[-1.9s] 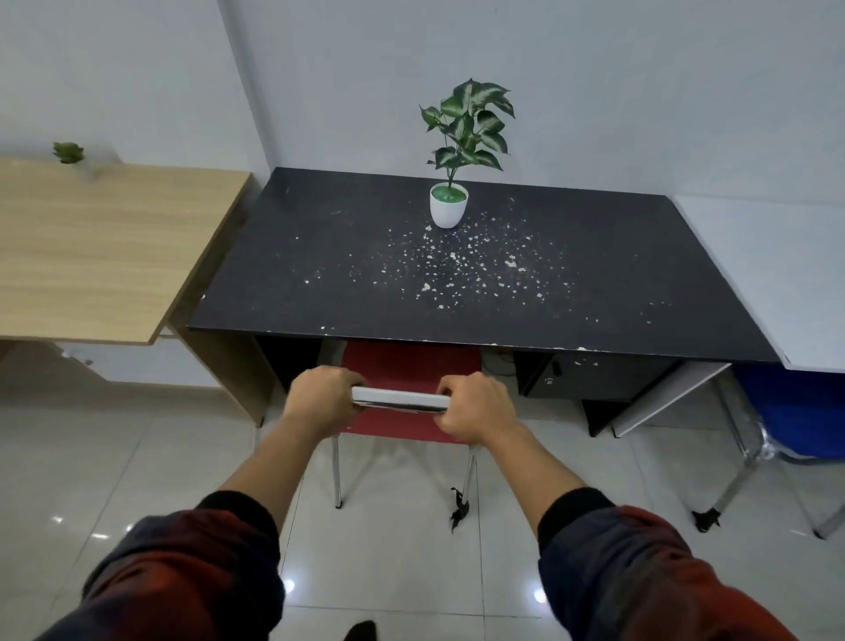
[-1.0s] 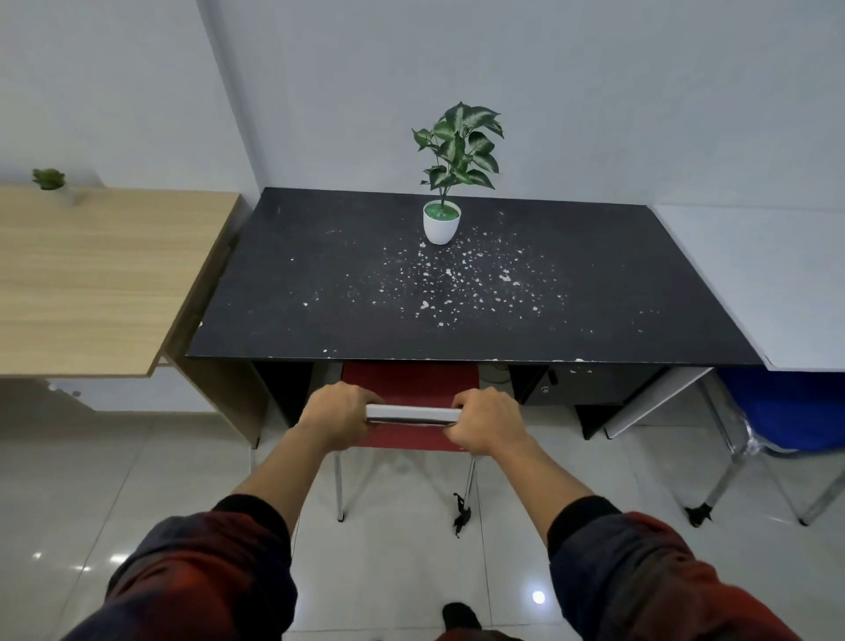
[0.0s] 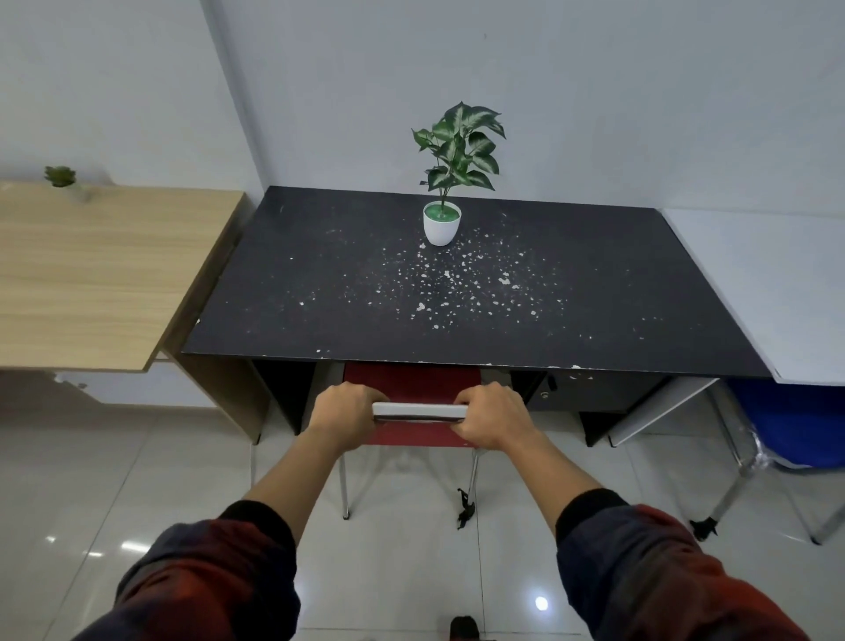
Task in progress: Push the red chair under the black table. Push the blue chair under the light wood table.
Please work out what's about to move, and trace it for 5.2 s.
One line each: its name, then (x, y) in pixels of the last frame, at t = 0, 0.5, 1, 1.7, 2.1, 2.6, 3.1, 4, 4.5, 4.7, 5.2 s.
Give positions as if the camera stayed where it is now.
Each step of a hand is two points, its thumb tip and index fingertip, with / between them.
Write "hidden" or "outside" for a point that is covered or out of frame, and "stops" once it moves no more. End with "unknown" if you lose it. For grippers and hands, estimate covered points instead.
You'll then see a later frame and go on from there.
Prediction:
left hand: (380, 416)/(387, 404) (377, 394)/(384, 384) (369, 406)/(382, 395) (373, 403)/(388, 390) (371, 402)/(382, 391) (370, 407)/(379, 393) (370, 430)/(351, 366) outside/(233, 594) outside outside unknown
right hand: (451, 420)/(455, 415) (443, 396)/(448, 391) (441, 412)/(443, 401) (447, 405)/(448, 397) (440, 402)/(440, 391) (437, 415)/(438, 401) (434, 432)/(458, 369) (271, 622)/(291, 566) outside outside unknown

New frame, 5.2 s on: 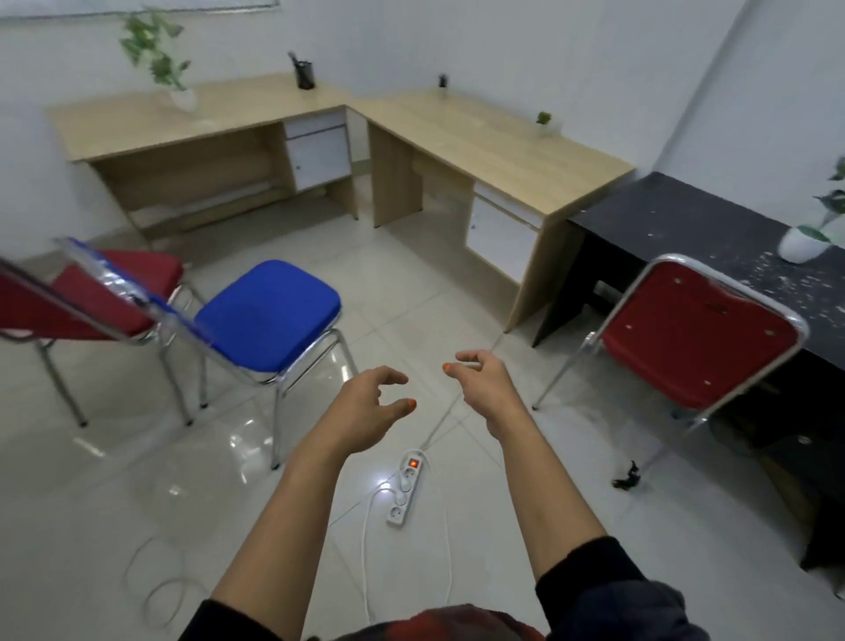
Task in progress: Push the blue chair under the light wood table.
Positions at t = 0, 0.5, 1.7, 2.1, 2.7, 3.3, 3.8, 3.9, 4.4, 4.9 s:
blue chair with chrome frame: (244, 320) (244, 320) (244, 320) (244, 320) (256, 323) (267, 328) (284, 325) (287, 323) (291, 314) (298, 313)
left hand: (413, 397)/(406, 374) (260, 431)/(263, 404) (76, 330)/(82, 320) (75, 280)/(74, 270) (65, 273)/(80, 255) (66, 264)/(91, 263) (111, 259)/(126, 257) (114, 255)/(126, 254) (128, 238)/(140, 236) (147, 239)/(154, 236)
right hand: (444, 363)/(453, 355) (313, 405)/(326, 396) (127, 307)/(136, 305) (129, 263)/(127, 265) (44, 263)/(95, 271) (99, 278)/(115, 269) (138, 275)/(152, 268) (142, 272)/(157, 265) (159, 253)/(169, 247) (177, 256)/(188, 250)

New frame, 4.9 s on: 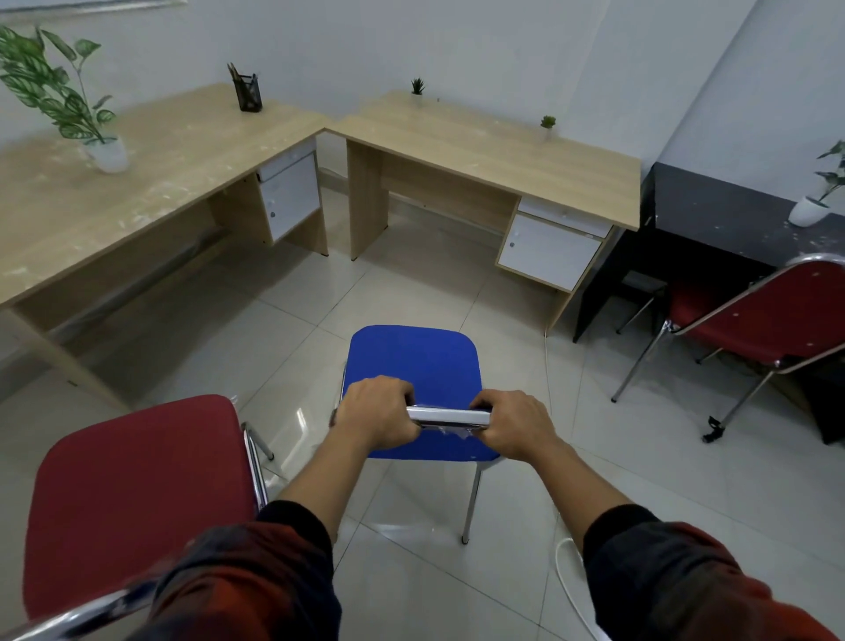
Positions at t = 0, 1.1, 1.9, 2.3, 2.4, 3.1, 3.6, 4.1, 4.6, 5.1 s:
blue chair with chrome frame: (417, 400) (406, 351) (415, 320) (424, 312) (429, 307) (435, 288) (419, 272) (410, 264) (414, 261) (406, 243)
left hand: (416, 419)/(411, 408) (383, 344)/(374, 334) (402, 309)/(392, 298) (410, 305)/(405, 299) (421, 301)/(415, 295) (438, 276)/(432, 270) (406, 253)/(400, 248) (402, 241)/(396, 235) (405, 239)/(401, 233) (381, 215)/(377, 209)
right hand: (468, 426)/(469, 411) (428, 352)/(432, 343) (439, 315)/(443, 305) (458, 304)/(457, 295) (466, 297)/(465, 289) (479, 274)/(478, 266) (440, 255)/(445, 248) (428, 246)/(435, 242) (436, 243)/(442, 239) (409, 219)/(419, 216)

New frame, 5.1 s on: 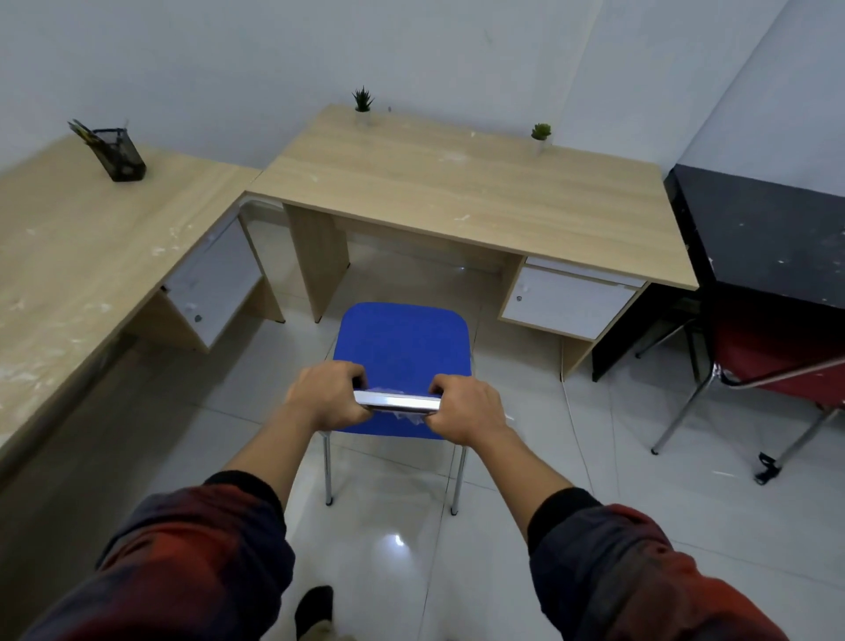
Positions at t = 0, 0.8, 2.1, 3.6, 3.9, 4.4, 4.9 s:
blue chair with chrome frame: (401, 377) (342, 325) (391, 277) (368, 251) (381, 248) (413, 253) (411, 243)
left hand: (372, 408)/(363, 393) (311, 344)/(306, 331) (364, 293)/(357, 285) (342, 259)/(338, 250) (361, 254)/(358, 246) (390, 258)/(383, 252) (388, 242)/(386, 236)
right hand: (419, 409)/(431, 392) (348, 354)/(369, 345) (398, 296)/(414, 289) (377, 274)/(392, 269) (391, 266)/(406, 261) (414, 263)/(432, 259) (424, 252)/(434, 248)

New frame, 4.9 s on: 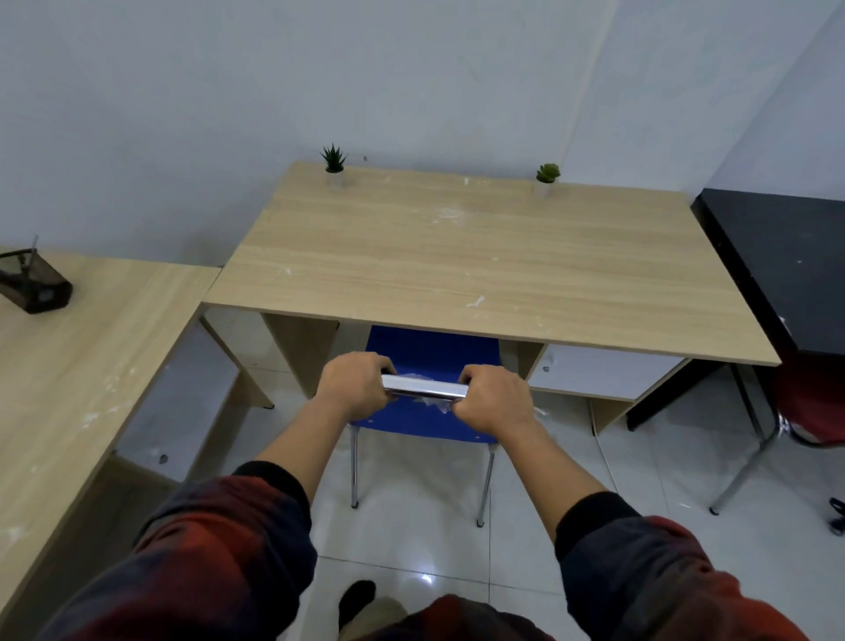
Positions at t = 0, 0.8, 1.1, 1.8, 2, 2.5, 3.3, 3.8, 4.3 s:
blue chair with chrome frame: (429, 386) (421, 398) (417, 405) (402, 388) (394, 387) (391, 392) (397, 371) (404, 362) (402, 362)
left hand: (399, 389)/(394, 377) (374, 416)/(391, 387) (369, 433)/(382, 406) (357, 403)/(366, 384) (345, 389)/(351, 374) (350, 419)/(346, 406) (355, 361)/(353, 352) (369, 343)/(369, 335) (364, 344)/(364, 336)
right hand: (450, 401)/(461, 387) (450, 433)/(452, 413) (445, 447)/(448, 426) (425, 406)/(430, 391) (397, 405)/(408, 391) (418, 415)/(415, 401) (411, 378)/(412, 367) (421, 354)/(420, 345) (426, 358)/(418, 352)

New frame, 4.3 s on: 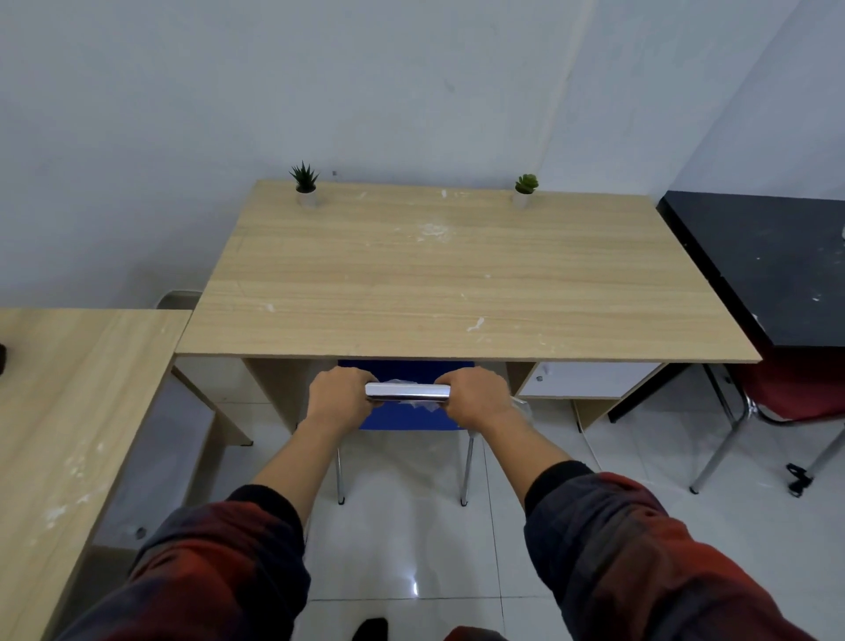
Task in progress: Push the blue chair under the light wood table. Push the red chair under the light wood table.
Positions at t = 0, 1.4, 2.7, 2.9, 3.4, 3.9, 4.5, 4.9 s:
left hand: (378, 391)/(375, 380) (373, 410)/(370, 381) outside outside outside unknown
right hand: (445, 399)/(435, 392) (431, 427)/(447, 368) outside/(482, 636) outside outside outside unknown

